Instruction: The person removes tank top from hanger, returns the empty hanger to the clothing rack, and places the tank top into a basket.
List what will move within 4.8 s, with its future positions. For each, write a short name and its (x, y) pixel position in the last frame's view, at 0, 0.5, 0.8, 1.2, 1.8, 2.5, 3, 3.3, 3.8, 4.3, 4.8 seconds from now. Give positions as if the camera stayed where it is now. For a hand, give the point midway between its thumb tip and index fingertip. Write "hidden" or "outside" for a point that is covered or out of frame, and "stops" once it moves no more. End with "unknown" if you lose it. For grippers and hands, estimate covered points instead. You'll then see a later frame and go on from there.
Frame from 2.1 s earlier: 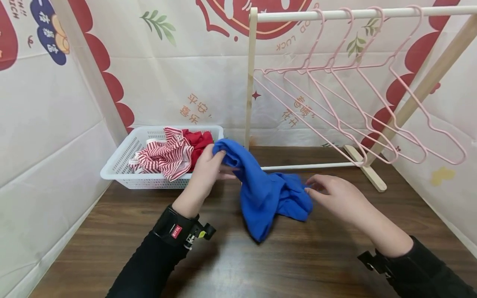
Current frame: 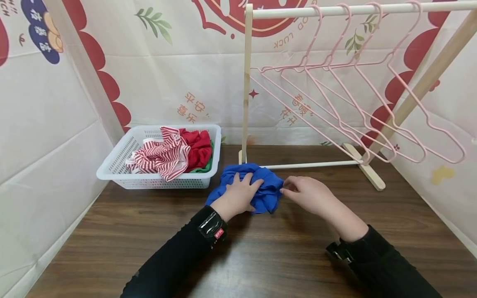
blue tank top: (252, 187) (251, 187) (249, 188) (246, 188) (246, 183) (217, 157) (179, 135) (165, 129) (158, 130) (164, 136) hidden
left hand: (268, 194) (263, 185) (258, 182) (248, 177) (239, 167) (204, 138) (159, 114) (142, 111) (136, 120) (141, 127) unknown
right hand: (290, 189) (290, 189) (294, 186) (296, 185) (294, 179) (289, 172) stops

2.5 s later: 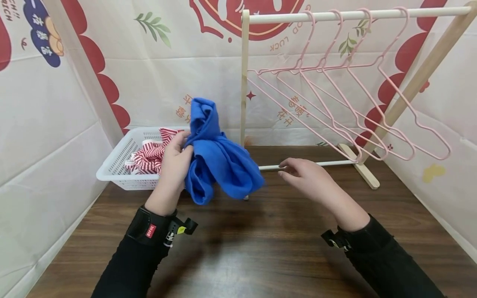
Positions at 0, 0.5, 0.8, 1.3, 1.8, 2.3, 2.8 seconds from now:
blue tank top: (216, 157) (178, 136) (165, 130) (158, 131) (163, 137) hidden hidden
left hand: (203, 138) (159, 116) (143, 113) (136, 121) (140, 128) unknown

